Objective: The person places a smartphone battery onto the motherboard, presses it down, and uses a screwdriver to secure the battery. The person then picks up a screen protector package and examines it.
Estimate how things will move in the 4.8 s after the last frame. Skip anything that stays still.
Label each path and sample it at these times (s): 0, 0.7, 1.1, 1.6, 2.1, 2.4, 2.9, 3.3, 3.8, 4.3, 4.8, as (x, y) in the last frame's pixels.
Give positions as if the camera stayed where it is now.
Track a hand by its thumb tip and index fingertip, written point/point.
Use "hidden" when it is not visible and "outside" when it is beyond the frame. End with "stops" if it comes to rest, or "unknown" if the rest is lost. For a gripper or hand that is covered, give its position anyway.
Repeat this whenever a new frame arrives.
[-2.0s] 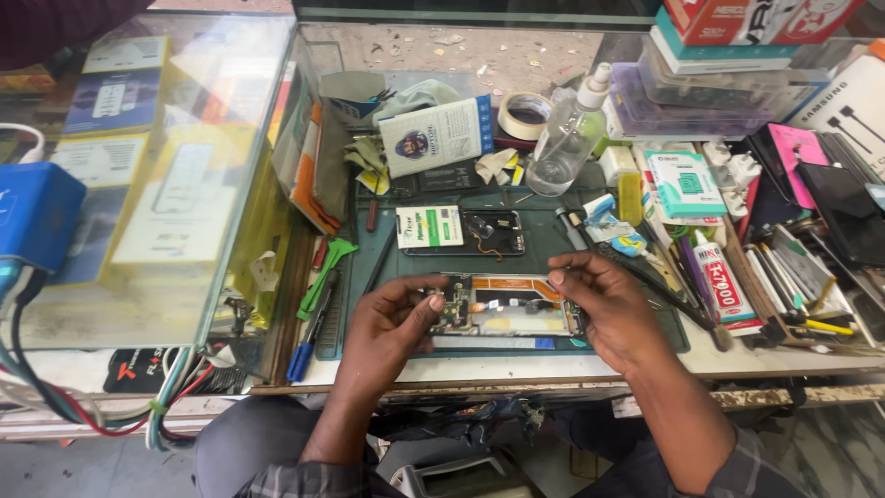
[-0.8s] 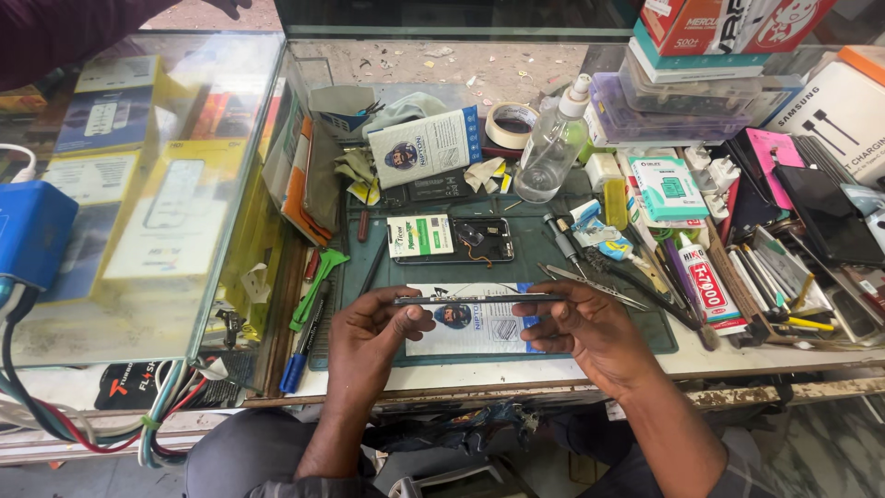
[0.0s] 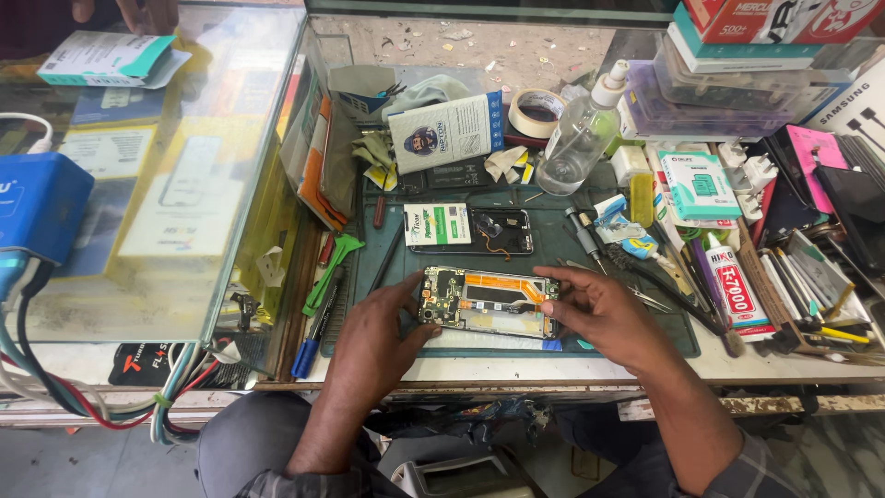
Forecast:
left hand: (437, 332)/(419, 269) (440, 331)/(421, 290) (438, 331)/(420, 289) (437, 329)/(418, 289) (437, 329)/(418, 289) (438, 330)/(417, 289) (438, 329)/(419, 288) (436, 330)/(417, 289) (481, 363)/(467, 311) stops
right hand: (542, 310)/(532, 271) (534, 333)/(522, 313) (504, 333)/(486, 310) (492, 329)/(472, 309) (497, 327)/(469, 307) (496, 324)/(473, 309) (496, 320)/(471, 308) (489, 316)/(473, 307) (514, 284)/(496, 281) (486, 228)/(477, 216) (453, 250)/(435, 205)

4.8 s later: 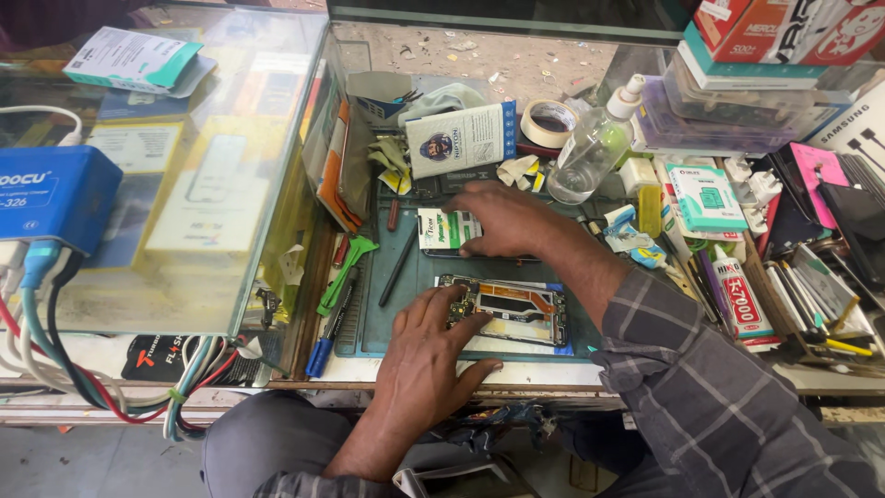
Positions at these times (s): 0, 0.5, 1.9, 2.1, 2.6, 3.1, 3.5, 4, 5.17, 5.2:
white and green phone battery: (449, 228) (454, 211) (512, 309) (512, 308) (510, 308) (501, 310) (497, 310) (499, 312) (509, 311) (510, 311)
left hand: (495, 365)/(482, 315) (493, 368)/(482, 317) (488, 357)/(467, 288) (490, 353)/(472, 292) (484, 342)/(466, 299) (479, 343)/(463, 296) (476, 341)/(461, 297) (472, 340)/(455, 285) (474, 308)/(456, 259) (474, 305)/(457, 257)
right hand: (466, 256)/(449, 211) (471, 239)/(449, 192) (522, 341)/(513, 305) (507, 327)/(500, 299) (492, 312)/(486, 286) (489, 311)/(481, 290) (488, 308)/(485, 291) (489, 306)/(482, 289) (501, 305)/(493, 287) (503, 306)/(495, 287)

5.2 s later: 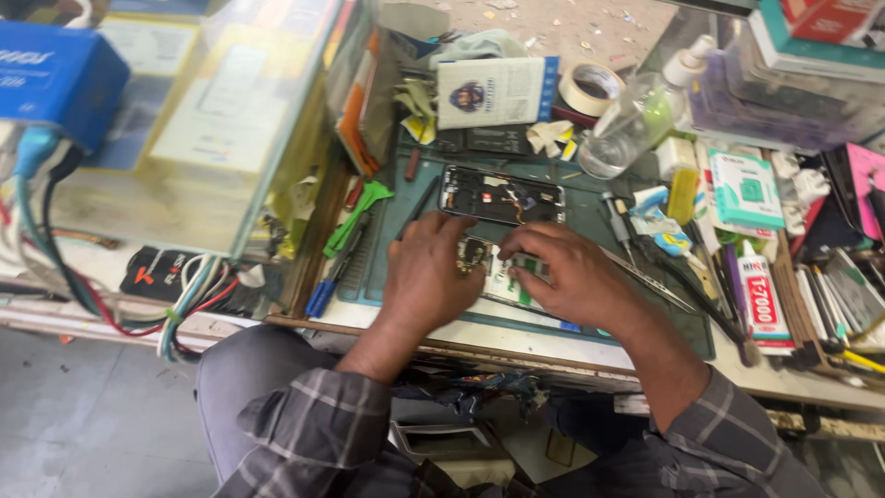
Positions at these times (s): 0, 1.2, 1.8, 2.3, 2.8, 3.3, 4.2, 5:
opened smartphone with exposed motherboard: (512, 277) (512, 275) (496, 275) (493, 272) stops
white and green phone battery: (519, 281) (519, 278) (508, 280) stops
left hand: (481, 270)/(470, 218) (471, 259)/(457, 195) (480, 363)/(478, 310) (475, 363)/(481, 304) (464, 361)/(484, 298) (466, 361)/(485, 296) (477, 363)/(486, 296) (479, 367)/(486, 297)
right hand: (512, 274)/(506, 254) (515, 286)/(508, 262) (504, 291)/(484, 271) (522, 280)/(479, 267) stops

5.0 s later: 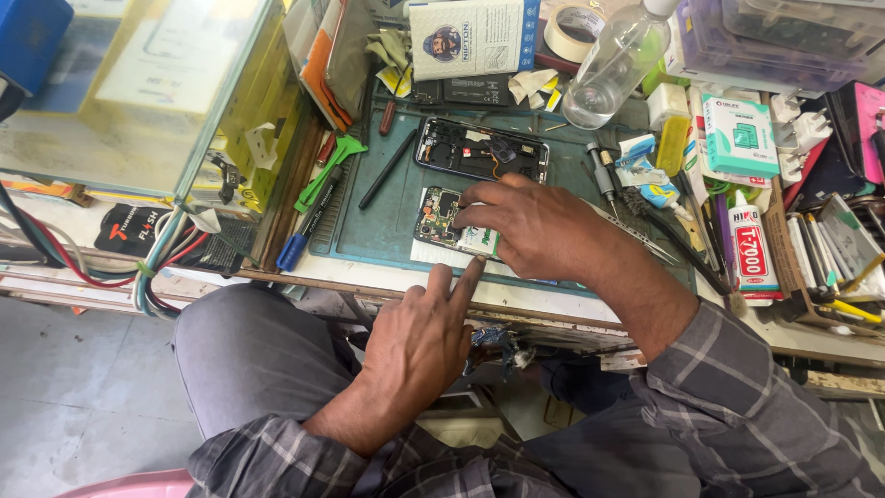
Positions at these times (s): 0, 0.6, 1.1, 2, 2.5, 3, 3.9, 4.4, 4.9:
opened smartphone with exposed motherboard: (477, 227) (476, 226) (473, 231) (476, 234) (480, 238) (489, 240) stops
white and green phone battery: (488, 237) (488, 233) (488, 239) (492, 239) (497, 242) (505, 244) stops
left hand: (462, 328)/(470, 257) (493, 324)/(477, 304) (486, 322)/(483, 300) (473, 265)/(484, 263) (478, 262)/(482, 265) (484, 266)/(485, 269) stops
right hand: (506, 239)/(461, 225) (499, 245)/(464, 222) (500, 273)/(459, 224) (506, 275)/(460, 224) (509, 273)/(463, 228) (521, 277)/(473, 226) stops

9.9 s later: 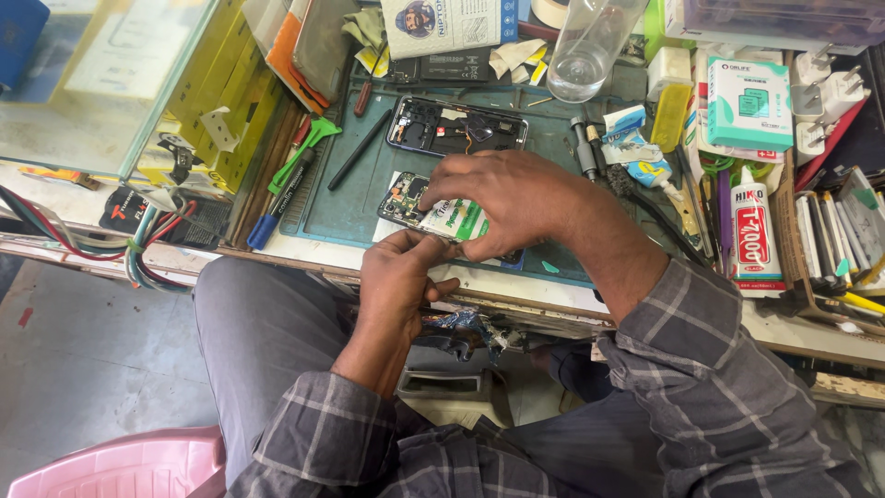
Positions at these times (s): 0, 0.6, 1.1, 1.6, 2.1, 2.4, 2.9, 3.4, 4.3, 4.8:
opened smartphone with exposed motherboard: (447, 216) (446, 215) (440, 210) (433, 177) (431, 158) (425, 177) (410, 203) (435, 212) (426, 215) (431, 209)
thin metal screwdriver: hidden hidden hidden (582, 239) (582, 239) (582, 239) (582, 239) (582, 239) (582, 239) (590, 219)
left hand: (438, 239)/(440, 249) (442, 241)/(444, 247) (439, 239)/(444, 235) (425, 197)/(441, 175) (431, 246)/(438, 197) (455, 298)/(439, 201) (413, 292)/(422, 235) (376, 283)/(401, 254) (386, 194)/(387, 170) (383, 197)/(386, 178)
right hand: (471, 253)/(427, 205) (466, 252)/(425, 205) (463, 248)/(424, 198) (460, 186)/(426, 152) (475, 149)/(437, 142) (458, 180)/(424, 151) (450, 247)/(403, 202) (508, 208)/(501, 169) (619, 236)/(620, 212) (579, 224)/(592, 222)

